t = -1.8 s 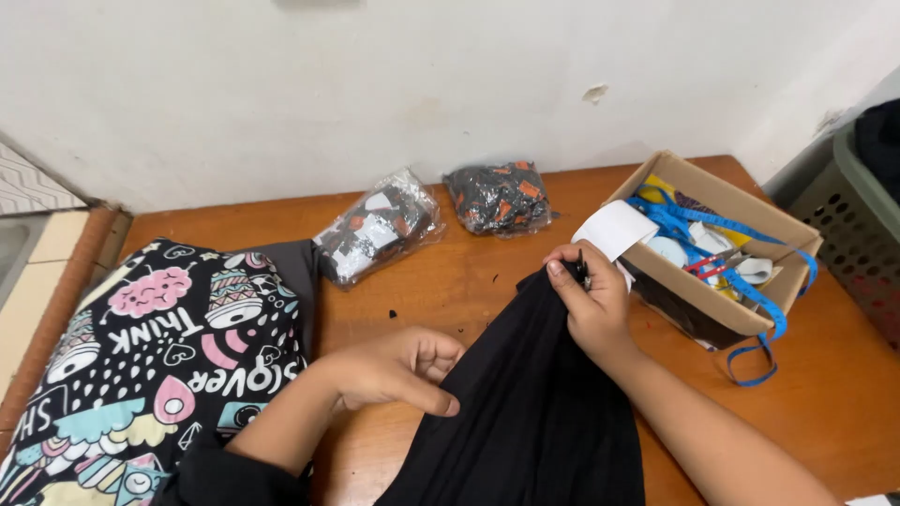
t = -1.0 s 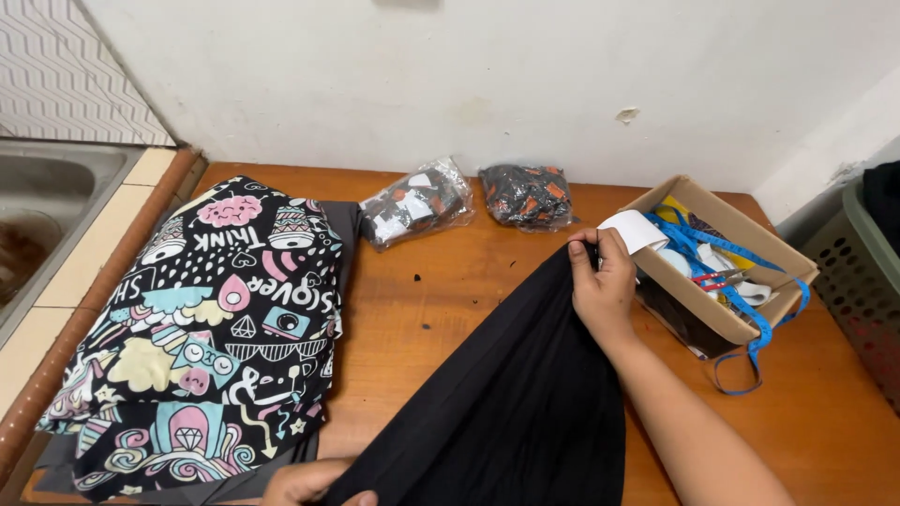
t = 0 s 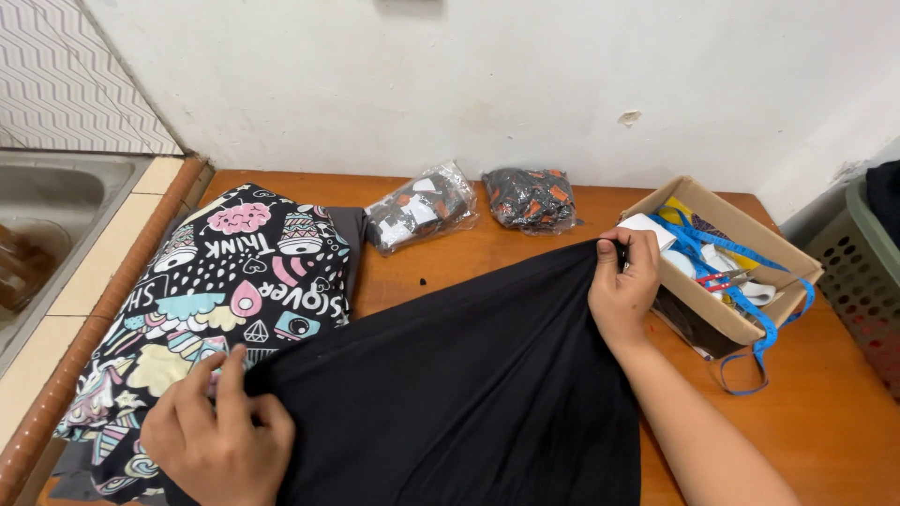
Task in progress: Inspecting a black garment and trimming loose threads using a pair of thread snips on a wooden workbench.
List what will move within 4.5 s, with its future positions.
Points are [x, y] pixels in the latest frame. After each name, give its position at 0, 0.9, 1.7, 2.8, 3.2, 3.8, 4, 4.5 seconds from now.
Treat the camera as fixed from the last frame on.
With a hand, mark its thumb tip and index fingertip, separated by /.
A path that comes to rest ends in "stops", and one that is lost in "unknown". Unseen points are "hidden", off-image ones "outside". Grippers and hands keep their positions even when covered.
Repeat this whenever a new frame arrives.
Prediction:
black garment: [464, 401] [491, 378] [504, 372] [509, 382] [508, 383] [497, 390] [495, 385] [499, 401]
black thread snips: [622, 256] [605, 257] [637, 271] [611, 283] [585, 288] [532, 311] [532, 302] [525, 304]
left hand: [227, 401]/[240, 350] [477, 275]/[471, 288] [476, 302]/[447, 299] [517, 328]/[528, 304] [495, 306]/[504, 310] [495, 306]/[506, 310] [503, 302]/[513, 308] [492, 307]/[499, 319]
right hand: [607, 236]/[605, 240] [592, 234]/[586, 240] [628, 242]/[608, 252] [594, 262]/[582, 269] [555, 277]/[554, 263] [535, 316]/[532, 294] [529, 313]/[527, 285] [524, 310]/[523, 291]

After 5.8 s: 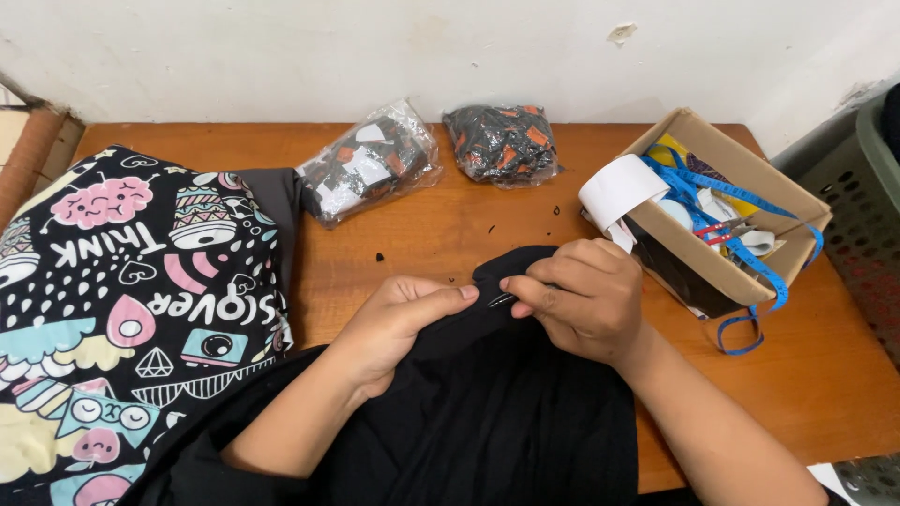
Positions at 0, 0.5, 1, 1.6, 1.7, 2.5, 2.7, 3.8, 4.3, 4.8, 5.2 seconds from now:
black thread snips: [503, 298] [498, 301] [498, 300] [494, 299] [494, 299] [491, 303] [490, 303] [489, 303] [545, 269] [626, 242] [610, 257]
right hand: [504, 305]/[504, 286] [500, 306]/[497, 286] [500, 299]/[498, 282] [496, 298]/[494, 283] [495, 297]/[493, 281] [493, 302]/[490, 287] [493, 302]/[489, 284] [491, 304]/[484, 290] [545, 327]/[528, 266] [571, 232]/[613, 253] [554, 250]/[594, 272]

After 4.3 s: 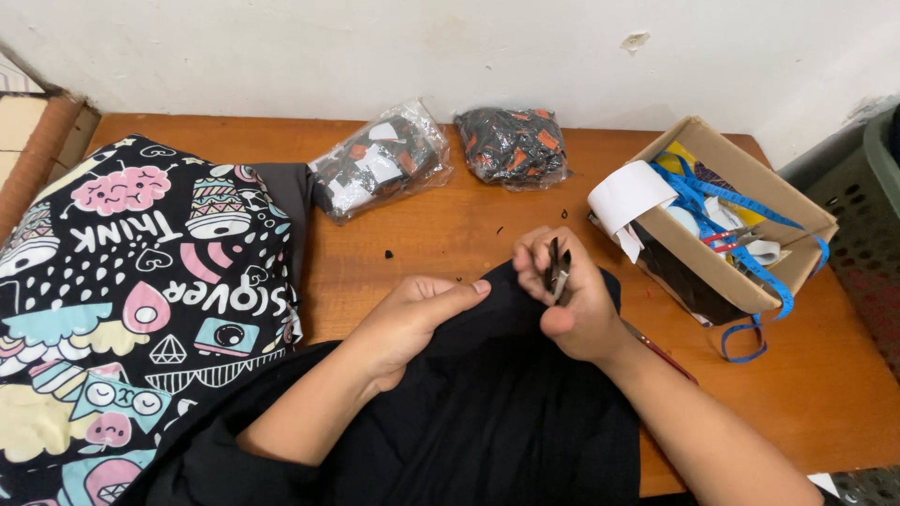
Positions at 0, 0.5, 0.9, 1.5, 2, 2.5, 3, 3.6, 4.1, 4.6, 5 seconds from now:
black thread snips: [557, 270] [638, 247] [621, 260] [578, 277] [535, 293] [523, 293] stops
left hand: [479, 282]/[490, 306] [452, 322]/[459, 304] [485, 312]/[498, 314] [473, 291]/[489, 293] [476, 284]/[501, 252] [474, 285]/[504, 260] [474, 288]/[503, 266] stops
right hand: [556, 327]/[539, 267] [583, 235]/[624, 257] [566, 252]/[605, 275] [583, 284]/[566, 270] [539, 303]/[527, 275] [526, 298]/[521, 275] [523, 295]/[521, 281] [523, 296]/[521, 283] [524, 298]/[519, 282] [529, 291]/[525, 279] [528, 291]/[522, 282]

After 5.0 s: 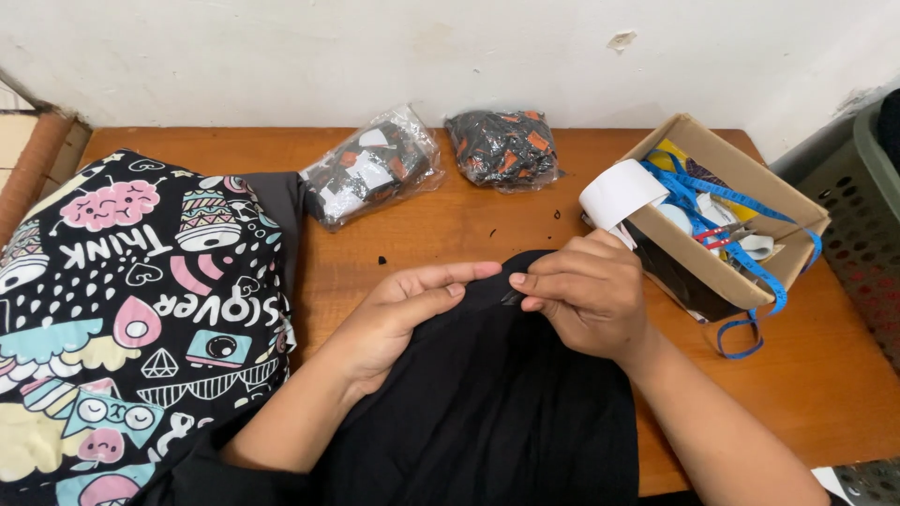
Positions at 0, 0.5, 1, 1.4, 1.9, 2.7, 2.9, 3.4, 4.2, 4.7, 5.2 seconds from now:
right hand: [515, 294]/[510, 285] [512, 297]/[508, 286] [512, 298]/[507, 288] [507, 300]/[506, 292] [504, 303]/[501, 291] [502, 302]/[499, 291] [511, 297]/[509, 285] [501, 300]/[501, 291] [502, 302]/[499, 293] [500, 303]/[497, 292] [520, 292]/[514, 284]

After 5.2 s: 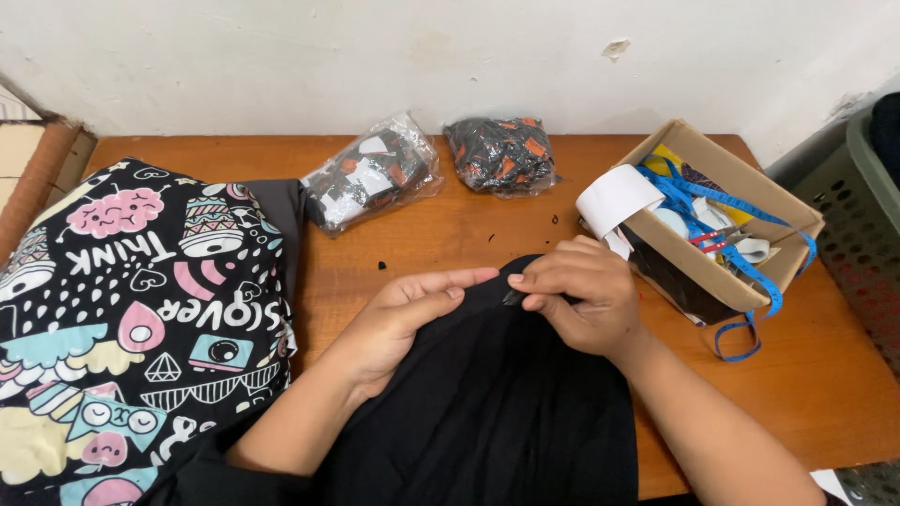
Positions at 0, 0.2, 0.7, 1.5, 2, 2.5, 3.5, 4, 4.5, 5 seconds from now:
black thread snips: [513, 297] [560, 279] [538, 295] [555, 294] [557, 301] [557, 298] [542, 322] [603, 279] [576, 296] [564, 303]
left hand: [461, 294]/[490, 276] [462, 299]/[492, 277] [465, 292]/[495, 271] [484, 305]/[481, 309] [460, 294]/[436, 317] [454, 307]/[429, 319] [473, 294]/[491, 291] [475, 295]/[500, 288] [462, 299]/[493, 301] [485, 323]/[494, 322]
right hand: [516, 294]/[511, 287] [579, 336]/[525, 254] [498, 325]/[487, 281] [504, 287]/[503, 297] [505, 283]/[490, 300] [502, 302]/[503, 279] [483, 315]/[510, 289] [559, 240]/[539, 220] [527, 282]/[523, 303] [514, 281]/[523, 312]

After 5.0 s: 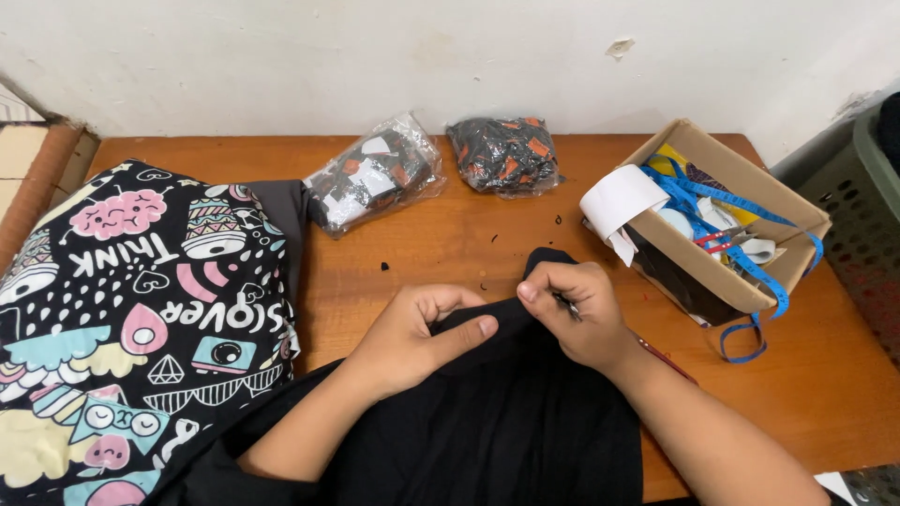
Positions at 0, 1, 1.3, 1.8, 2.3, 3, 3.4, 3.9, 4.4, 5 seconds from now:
black thread snips: [568, 305] [579, 314] [530, 333] [520, 336] [522, 334] [518, 335] [519, 334] [514, 336] stops
right hand: [518, 283]/[527, 315] [614, 284]/[565, 293] [545, 295]/[547, 324] [533, 295]/[545, 326] [537, 296]/[545, 321] [527, 298]/[540, 321] [531, 295]/[546, 321] [527, 295]/[541, 322] stops

